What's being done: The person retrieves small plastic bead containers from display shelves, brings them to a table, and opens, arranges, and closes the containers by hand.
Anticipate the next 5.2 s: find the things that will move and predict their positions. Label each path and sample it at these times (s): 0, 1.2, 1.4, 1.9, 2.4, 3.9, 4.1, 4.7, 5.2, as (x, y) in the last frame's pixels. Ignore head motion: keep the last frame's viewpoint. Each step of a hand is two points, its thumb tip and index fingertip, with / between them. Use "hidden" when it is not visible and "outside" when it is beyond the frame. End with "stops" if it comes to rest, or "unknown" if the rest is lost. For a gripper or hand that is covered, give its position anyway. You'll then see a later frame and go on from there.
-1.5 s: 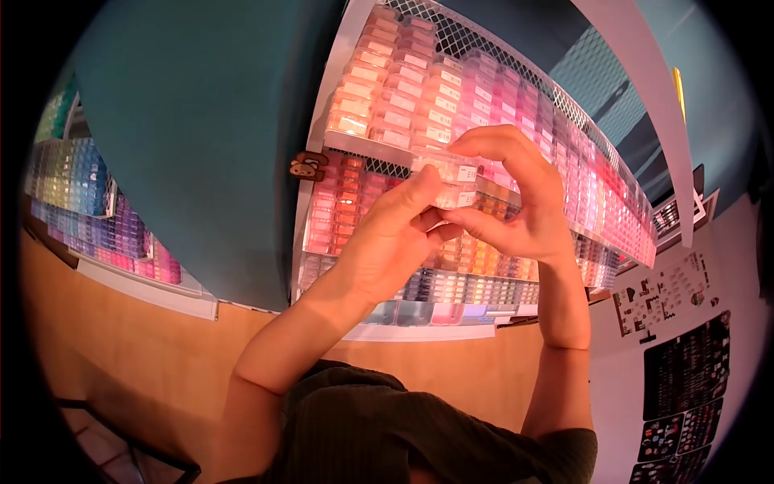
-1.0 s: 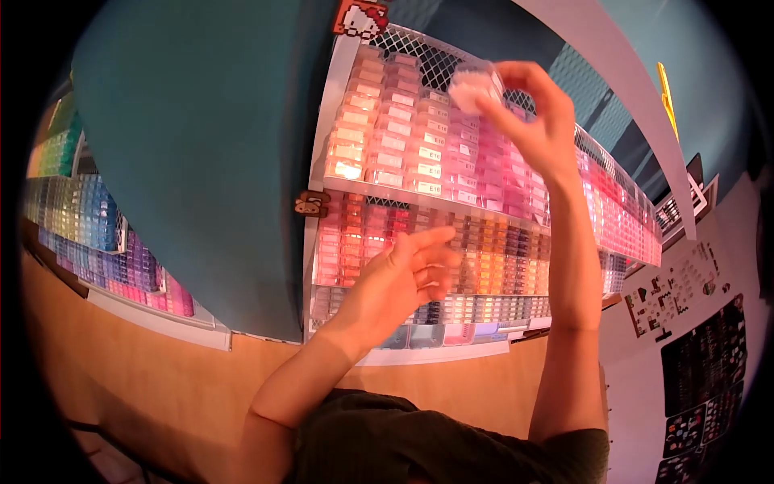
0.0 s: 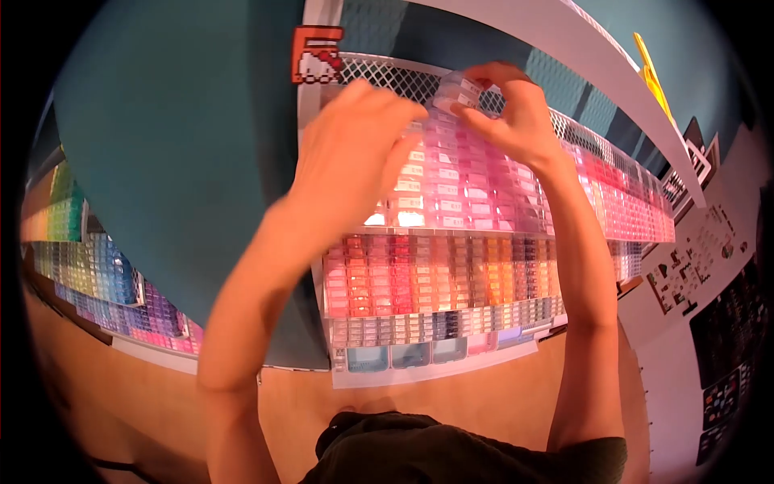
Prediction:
stack of pale pink bead containers: (457, 94) (458, 91) (421, 95) (413, 107) (413, 107) hidden hidden hidden hidden
clear container of lilac-pink beads: (443, 119) (443, 119) (443, 115) (444, 105) (455, 101) (418, 115) (424, 119) (405, 112) (404, 114)
clear container of pink beads: hidden hidden hidden hidden (443, 117) (456, 111) (460, 92) hidden hidden
left hand: (407, 137)/(407, 122) (395, 114)/(400, 108) (394, 120)/(398, 111) (410, 133)/(416, 112) (408, 133)/(414, 112) (386, 117)/(403, 98) (389, 121)/(407, 104) (369, 114)/(381, 95) (368, 116)/(382, 98)
right hand: (457, 108)/(473, 75) (460, 101)/(475, 73) (420, 101)/(425, 81) (452, 115)/(444, 101) (474, 116)/(464, 95) (473, 127)/(474, 112) (470, 106)/(474, 86) (465, 121)/(455, 114) (474, 110)/(466, 105)

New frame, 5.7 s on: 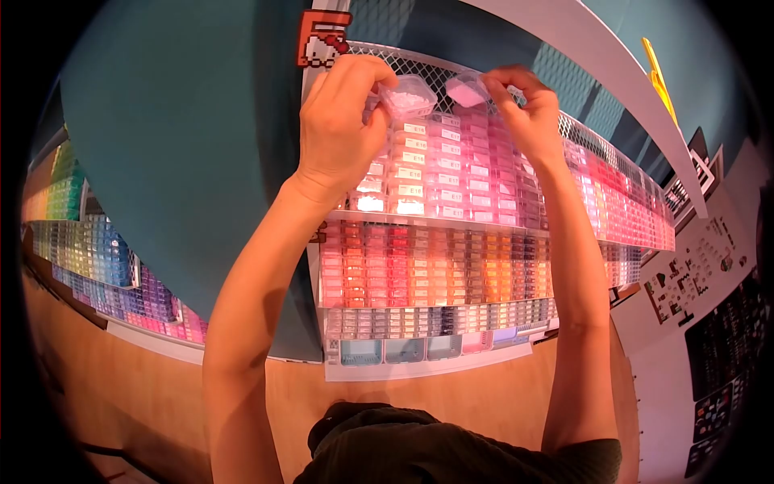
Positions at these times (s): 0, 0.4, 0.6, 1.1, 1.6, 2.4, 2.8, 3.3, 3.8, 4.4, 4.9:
clear container of lilac-pink beads: (409, 98) (407, 99) (408, 99) (410, 100) (411, 101) (410, 100) (411, 104) (426, 116) (361, 121) (371, 217) (251, 344)
clear container of lilac-pink beads: (445, 120) (445, 120) (445, 120) (446, 117) (445, 121) (456, 120) (474, 112) (474, 112) (453, 85) (369, 184) (231, 347)
left hand: (367, 101)/(383, 81) (372, 103)/(386, 84) (373, 102)/(387, 83) (375, 104)/(389, 85) (375, 103)/(389, 86) (375, 105)/(388, 85) (378, 105)/(392, 90) (384, 105)/(405, 93) (326, 129)/(337, 104) (345, 207)/(358, 191) (218, 344)/(255, 322)
right hand: (491, 87)/(486, 82) (469, 104)/(463, 96) (465, 128)/(459, 123) (470, 126)/(462, 117) (462, 134)/(460, 123) (482, 119)/(478, 103) (502, 128)/(508, 104) (505, 128)/(508, 107) (475, 95)/(466, 78) (397, 227)/(394, 185) (257, 356)/(233, 340)

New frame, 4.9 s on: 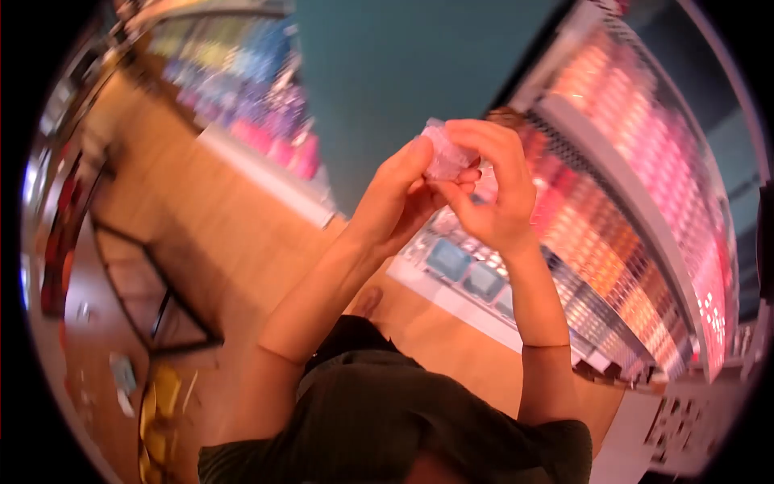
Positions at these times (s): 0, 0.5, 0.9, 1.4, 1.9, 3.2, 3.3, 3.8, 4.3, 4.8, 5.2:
clear container of lilac-pink beads: (440, 162) (179, 264) (108, 324) (96, 332) (109, 317) (110, 326) stops
clear container of lilac-pink beads: (450, 142) (194, 236) (111, 311) (91, 305) (96, 293) (112, 303) (112, 303) (108, 304) (112, 307) stops
left hand: (416, 138)/(457, 146) (154, 272)/(175, 247) (100, 337)/(103, 315) (94, 344)/(94, 327) (107, 323)/(110, 319) (104, 310)/(103, 303) (105, 310)/(103, 304) (103, 312)/(101, 305) (108, 320)/(110, 304) (115, 325)/(116, 311) (114, 332)/(114, 321)
right hand: (444, 175)/(455, 137) (176, 269)/(154, 245) (101, 327)/(86, 327) (85, 316)/(78, 312) (89, 293)/(81, 293) (98, 302)/(96, 305) (100, 302)/(97, 305) (91, 307)/(93, 308) (98, 308)/(100, 308) (101, 313)/(97, 315) (106, 322)/(103, 326)

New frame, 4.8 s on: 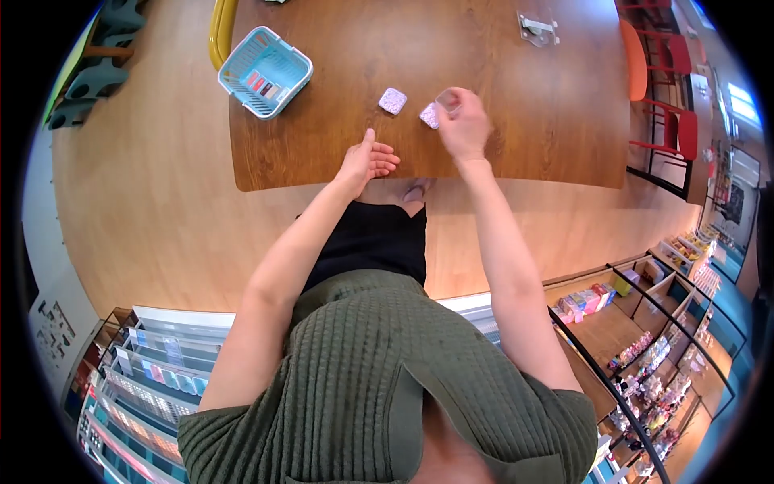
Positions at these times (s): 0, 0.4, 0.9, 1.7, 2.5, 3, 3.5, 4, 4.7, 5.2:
clear container of lilac-pink beads: (392, 100) (380, 124) (420, 137) (438, 136) (442, 119) (443, 118) (445, 115) (426, 134) (327, 111) hidden
left hand: (369, 129)/(390, 151) (357, 116)/(386, 125) (410, 121)/(428, 131) (426, 113)/(438, 136) (431, 124)/(432, 128) (431, 122)/(432, 125) (431, 118)/(434, 123) (416, 137)/(418, 139) (320, 112)/(316, 104) (268, 58)/(259, 57)
right hand: (436, 108)/(450, 91) (376, 133)/(385, 110) (421, 148)/(426, 133) (456, 129)/(456, 135) (451, 106)/(455, 115) (450, 99)/(452, 115) (451, 92)/(453, 111) (439, 131)/(437, 126) (439, 120)/(444, 104) (454, 106)/(460, 94)

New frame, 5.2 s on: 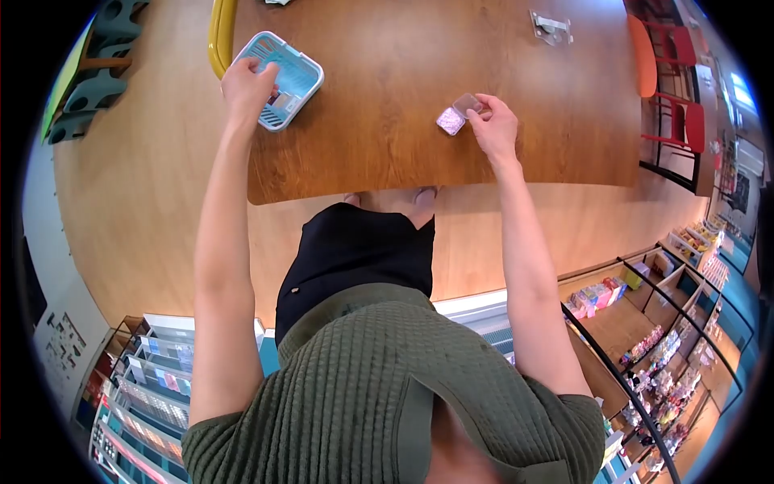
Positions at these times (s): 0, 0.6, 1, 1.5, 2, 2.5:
clear container of lilac-pink beads: (451, 121) (452, 123) (449, 124) (378, 131) (221, 259) (171, 359)
left hand: (273, 65)/(263, 64) (297, 61)/(286, 53) (395, 142)/(396, 133) (347, 136)/(364, 118) (212, 314)/(186, 286) (172, 391)/(164, 375)
right hand: (472, 111)/(477, 97) (459, 136)/(466, 115) (455, 140)/(458, 120) (381, 167)/(374, 139) (224, 292)/(194, 307) (169, 387)/(161, 389)

